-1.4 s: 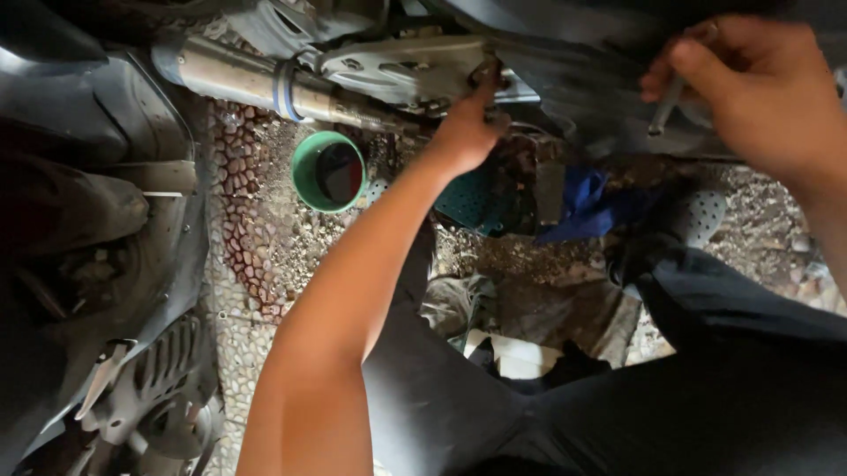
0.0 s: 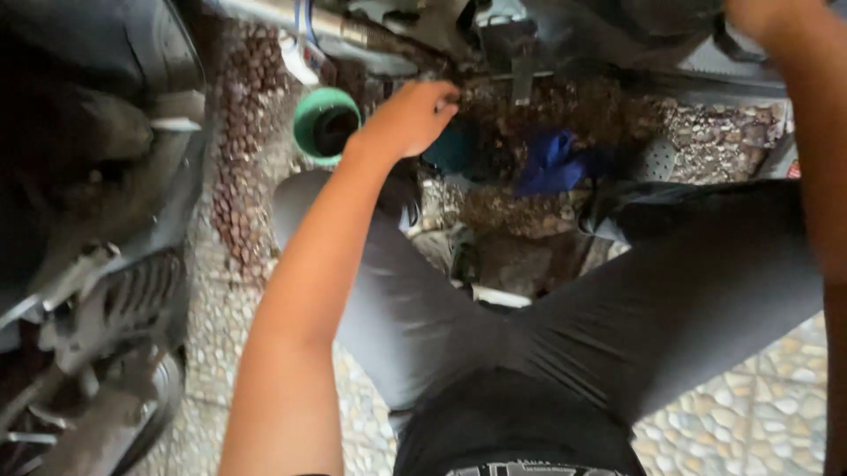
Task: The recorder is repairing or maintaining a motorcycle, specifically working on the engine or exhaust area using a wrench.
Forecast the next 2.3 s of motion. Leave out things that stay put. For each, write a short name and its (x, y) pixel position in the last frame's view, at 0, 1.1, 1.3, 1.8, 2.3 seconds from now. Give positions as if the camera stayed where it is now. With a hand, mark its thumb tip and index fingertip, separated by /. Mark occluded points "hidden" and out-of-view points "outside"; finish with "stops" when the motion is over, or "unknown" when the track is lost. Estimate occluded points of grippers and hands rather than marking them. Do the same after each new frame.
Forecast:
left hand: (454, 101)/(456, 89) (447, 64)/(447, 56) (436, 65)/(437, 58) (431, 61)/(431, 55) (406, 60)/(408, 48)
right hand: outside/(706, 8) (523, 212)/(520, 203) (529, 208)/(522, 203) (481, 194)/(510, 179) (518, 173)/(522, 177)

